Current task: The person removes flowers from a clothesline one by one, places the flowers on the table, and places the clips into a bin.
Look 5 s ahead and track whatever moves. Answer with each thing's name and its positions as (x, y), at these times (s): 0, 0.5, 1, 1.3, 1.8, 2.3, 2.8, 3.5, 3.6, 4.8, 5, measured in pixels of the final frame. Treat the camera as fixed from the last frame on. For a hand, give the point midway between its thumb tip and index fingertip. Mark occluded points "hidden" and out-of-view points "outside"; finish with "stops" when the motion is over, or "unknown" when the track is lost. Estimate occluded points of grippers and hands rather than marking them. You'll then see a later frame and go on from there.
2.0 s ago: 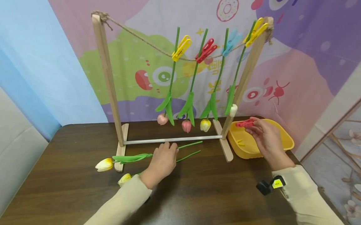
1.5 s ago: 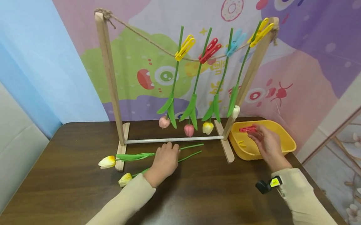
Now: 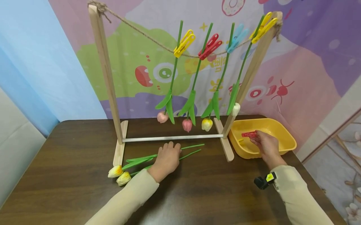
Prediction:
red clothespin: (249, 134) (246, 138) (244, 142) (244, 144) (246, 146) (246, 147) (248, 149) hidden hidden hidden hidden
left hand: (178, 149) (176, 151) (174, 154) (173, 154) (173, 155) (173, 155) (170, 154) (164, 152) (163, 150) (155, 133) (155, 130)
right hand: (249, 130) (247, 132) (242, 136) (239, 138) (240, 144) (243, 147) (241, 142) (225, 139) (220, 138) (205, 126) (203, 123)

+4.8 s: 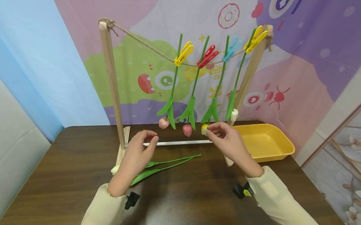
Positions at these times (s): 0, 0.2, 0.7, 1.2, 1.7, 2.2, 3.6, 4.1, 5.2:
left hand: (157, 136) (157, 134) (155, 126) (155, 117) (156, 109) (159, 102) (172, 79) (176, 77) (178, 76)
right hand: (204, 130) (202, 127) (200, 121) (201, 114) (198, 104) (196, 91) (189, 49) (187, 47) (186, 52)

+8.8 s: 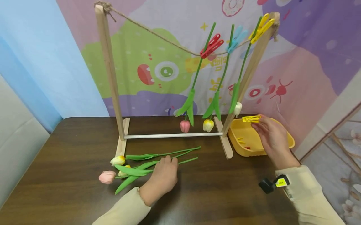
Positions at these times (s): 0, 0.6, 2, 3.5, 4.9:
yellow clothespin: (252, 119) (251, 126) (241, 131) (239, 135) (239, 134)
light pink tulip: (150, 171) (151, 173) (151, 176) (150, 176) (136, 176)
left hand: (173, 165) (173, 168) (174, 167) (173, 166) (173, 154)
right hand: (253, 116) (254, 122) (241, 128) (235, 134) (233, 122)

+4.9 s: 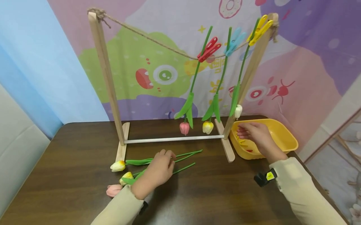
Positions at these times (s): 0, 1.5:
left hand: (173, 158) (173, 116)
right hand: (234, 124) (217, 82)

